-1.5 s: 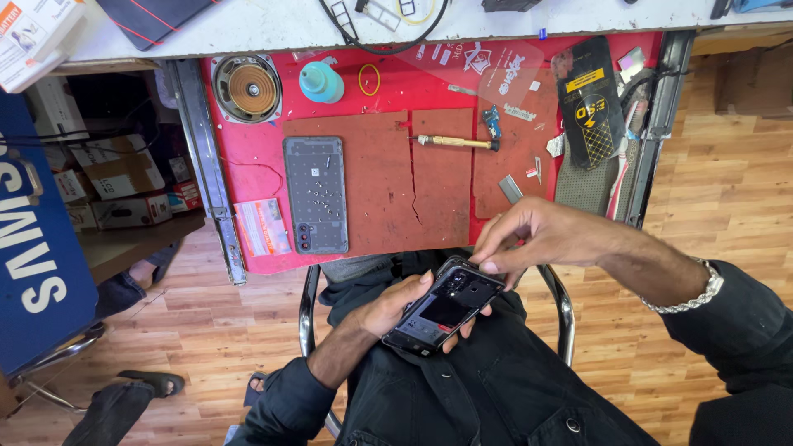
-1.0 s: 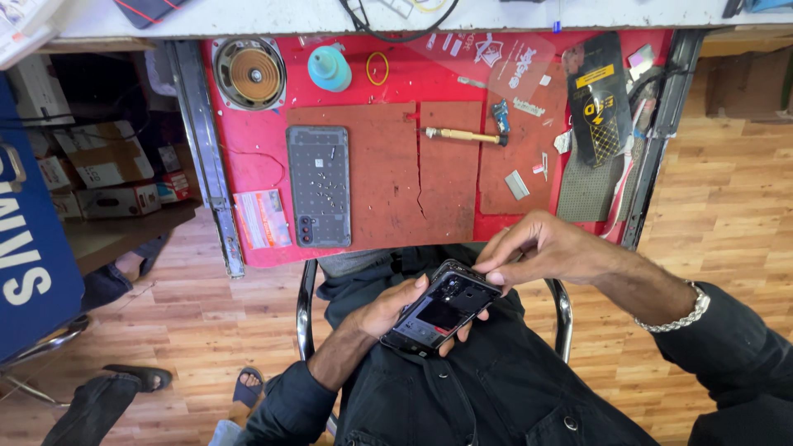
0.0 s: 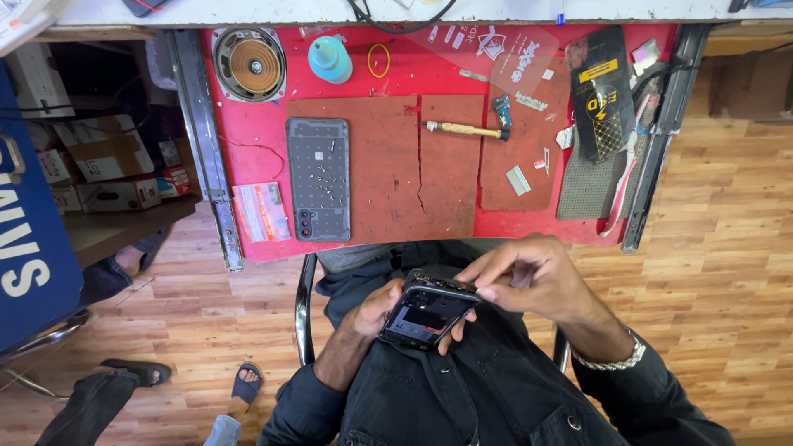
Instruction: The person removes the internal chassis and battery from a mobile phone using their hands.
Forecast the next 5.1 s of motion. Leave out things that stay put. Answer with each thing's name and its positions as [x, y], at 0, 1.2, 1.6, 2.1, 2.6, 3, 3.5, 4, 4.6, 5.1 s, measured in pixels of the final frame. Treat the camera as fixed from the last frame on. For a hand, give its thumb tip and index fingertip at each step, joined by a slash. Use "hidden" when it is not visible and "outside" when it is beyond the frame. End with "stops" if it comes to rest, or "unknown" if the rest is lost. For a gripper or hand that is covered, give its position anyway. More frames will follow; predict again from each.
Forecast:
opened smartphone body with battery: [428, 313] [419, 218] [421, 213] [413, 225] [414, 237] [416, 241] [421, 241] [425, 213] [418, 176] [421, 171]
black phone chassis frame: [429, 310] [420, 210] [422, 207] [413, 219] [416, 231] [416, 234] [421, 236] [425, 208] [417, 172] [421, 168]
left hand: [391, 289]/[462, 295] [380, 176]/[440, 178] [376, 172]/[440, 176] [422, 213]/[426, 194] [418, 227]/[432, 217] [420, 229]/[429, 213] [422, 224]/[431, 210] [432, 199]/[431, 177] [367, 158]/[423, 132] [377, 161]/[428, 131]
right hand: [488, 292]/[487, 285] [461, 195]/[467, 190] [463, 192]/[467, 189] [450, 209]/[454, 201] [453, 228]/[452, 220] [447, 244]/[456, 240] [451, 260]/[457, 255] [461, 234]/[463, 228] [443, 210]/[459, 162] [413, 212]/[451, 141]

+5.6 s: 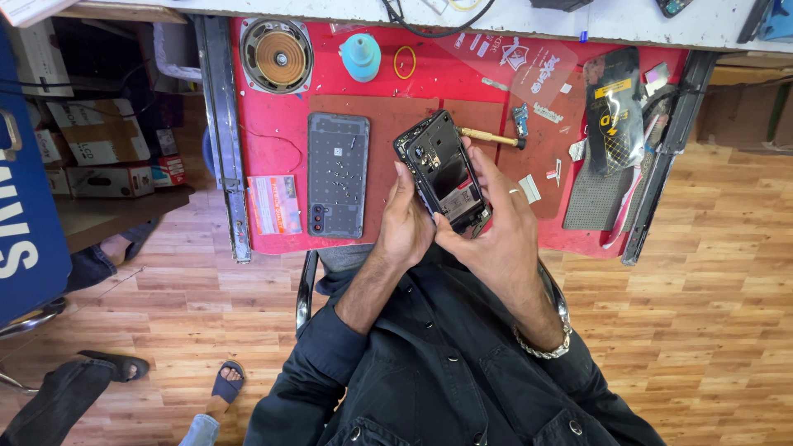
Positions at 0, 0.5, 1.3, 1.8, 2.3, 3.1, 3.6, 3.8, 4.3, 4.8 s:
opened smartphone body with battery: [442, 176] [443, 178] [449, 176] [449, 176] [449, 177] [454, 173] stops
black phone chassis frame: [442, 173] [443, 176] [451, 174] [451, 173] [450, 175] [453, 171] stops
left hand: [397, 162]/[447, 138] [398, 165]/[450, 141] [435, 189]/[420, 140] [422, 177]/[410, 143] [426, 171]/[416, 150] [386, 165]/[383, 157] [410, 183]/[407, 161] [365, 183]/[368, 165] [329, 155]/[323, 156] [442, 189]/[418, 163]
right hand: [437, 222]/[476, 148] [435, 219]/[478, 155] [439, 217]/[493, 150] [439, 215]/[489, 151] [439, 214]/[490, 154] [442, 211]/[496, 152] [444, 210]/[500, 154] [443, 211]/[501, 154] [441, 208]/[501, 154] [443, 198]/[505, 162]

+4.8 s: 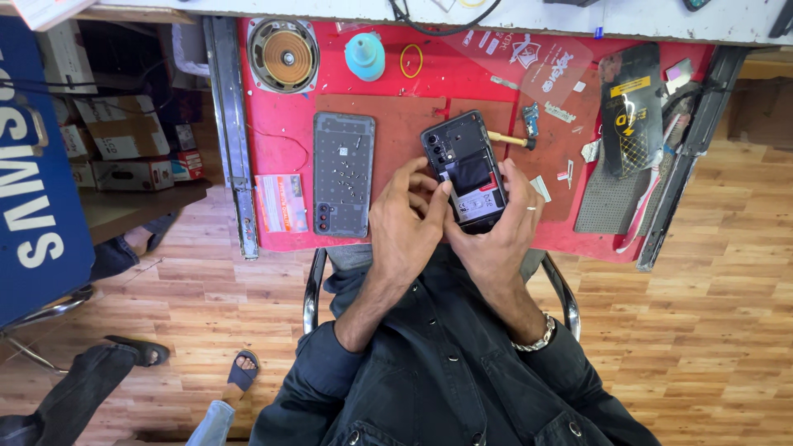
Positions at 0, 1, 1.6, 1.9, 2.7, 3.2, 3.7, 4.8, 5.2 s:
opened smartphone body with battery: [465, 172] [462, 177] [429, 193] [435, 198] [419, 189] [422, 183] [434, 177] [301, 222] [373, 222]
black phone chassis frame: [465, 170] [463, 175] [428, 188] [435, 193] [419, 184] [423, 179] [433, 174] [298, 218] [371, 217]
left hand: [447, 188]/[423, 161] [457, 189]/[418, 158] [433, 187]/[426, 164] [446, 194]/[435, 166] [431, 183]/[419, 155] [436, 175]/[424, 156] [444, 172]/[428, 155] [305, 215]/[271, 181] [378, 215]/[365, 184]
right hand: [448, 197]/[512, 162] [446, 198]/[509, 182] [480, 193]/[468, 180] [477, 194]/[468, 191] [458, 215]/[451, 214] [460, 223]/[452, 217] [460, 185]/[468, 163] [345, 151]/[338, 138] [420, 222]/[412, 215]

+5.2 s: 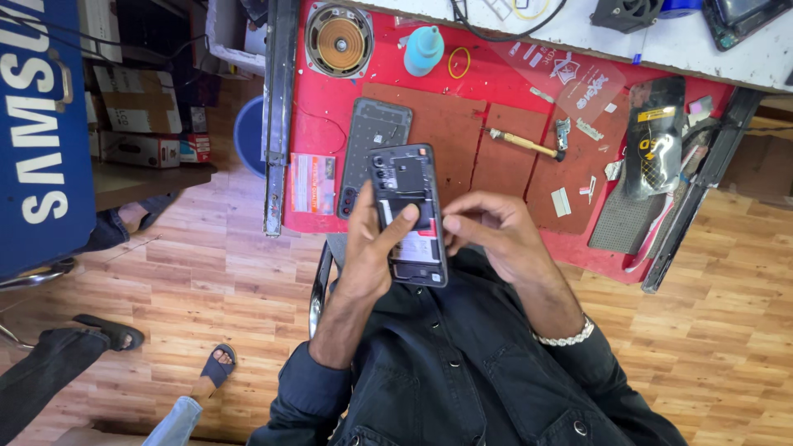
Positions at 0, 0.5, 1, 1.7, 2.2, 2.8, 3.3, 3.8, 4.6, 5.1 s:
opened smartphone body with battery: [409, 216] [436, 200] [459, 175] [464, 172] [464, 177] [457, 177] [443, 172] [438, 166] [456, 168] [460, 161]
black phone chassis frame: [408, 211] [435, 196] [458, 171] [468, 175] [469, 182] [479, 207] [489, 226] [491, 211] [506, 197] [503, 211]
left hand: [416, 209]/[405, 179] [442, 195]/[437, 167] [464, 167]/[455, 133] [473, 168]/[454, 128] [413, 160]/[467, 133] [406, 161]/[463, 137] [427, 169]/[431, 132] [406, 170]/[427, 132] [465, 153]/[435, 112] [468, 145]/[440, 105]
right hand: [452, 222]/[444, 215] [473, 257]/[473, 239] [512, 234]/[516, 199] [462, 252]/[523, 189] [465, 256]/[521, 194] [489, 272]/[519, 213] [490, 286]/[518, 230] [497, 273]/[510, 221] [512, 240]/[536, 209] [478, 203]/[484, 188]

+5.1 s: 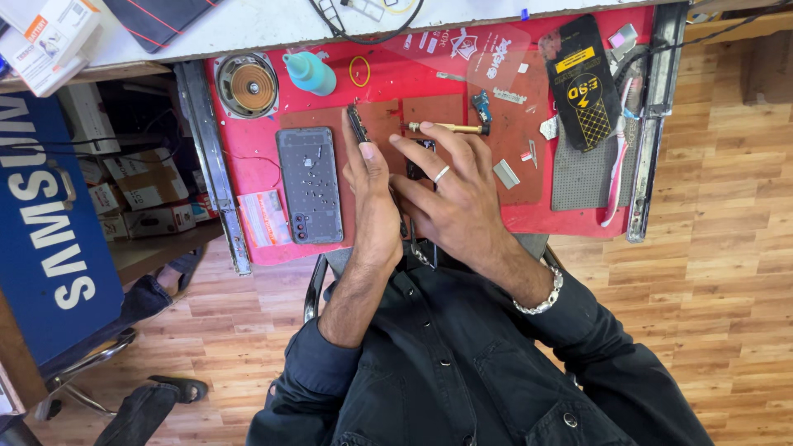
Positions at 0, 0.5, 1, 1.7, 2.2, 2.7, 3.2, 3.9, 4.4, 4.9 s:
opened smartphone body with battery: [372, 161] [377, 168] [372, 174] [363, 172] [342, 182] [360, 199] [292, 220] [246, 242] [258, 240] [286, 235]
black phone chassis frame: [424, 198] [413, 204] [411, 208] [421, 210] [437, 193] [439, 194] [441, 190] [430, 192] [388, 160] [391, 149]
left hand: [363, 145]/[344, 113] [355, 152]/[385, 147] [341, 149]/[385, 143] [324, 149]/[375, 143] [291, 168]/[352, 143] [304, 181]/[383, 165] [228, 221]/[284, 174] [185, 255]/[232, 200] [201, 248]/[251, 198] [233, 239]/[282, 192]
right hand: [400, 196]/[396, 180] [398, 204]/[383, 186] [397, 205]/[385, 191] [414, 194]/[412, 186] [438, 177]/[436, 170] [453, 164]/[450, 144] [416, 223]/[480, 162] [425, 232]/[474, 167] [393, 199]/[411, 127] [382, 193]/[377, 159]

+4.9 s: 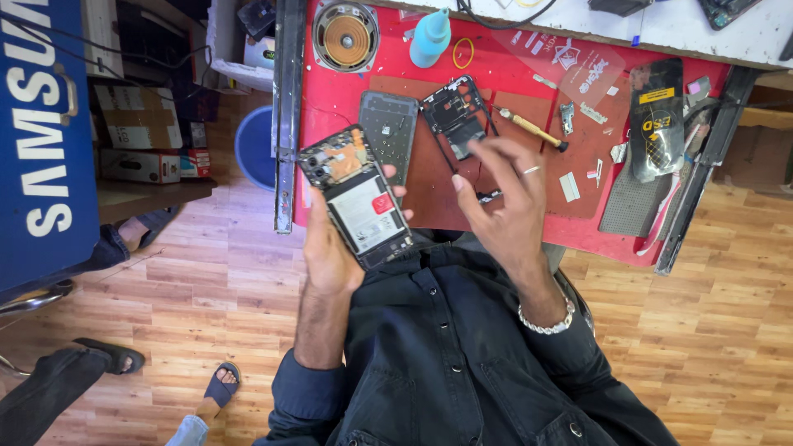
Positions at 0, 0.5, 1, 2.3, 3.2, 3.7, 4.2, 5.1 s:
opened smartphone body with battery: [357, 198] [407, 199] [421, 201] [453, 195] [457, 195] [460, 187] [465, 186] [462, 195]
left hand: [306, 189]/[361, 155] [385, 203]/[410, 168] [399, 205]/[424, 172] [426, 186]/[467, 165] [425, 165]/[476, 173] [428, 162]/[480, 162] [455, 178]/[478, 161] [475, 177]/[490, 186]
right hand: [462, 179]/[475, 143] [437, 219]/[439, 203] [446, 216]/[448, 203] [483, 208]/[489, 198] [497, 198]/[493, 211] [511, 190]/[501, 208] [484, 203]/[497, 198] [501, 210]/[503, 223]

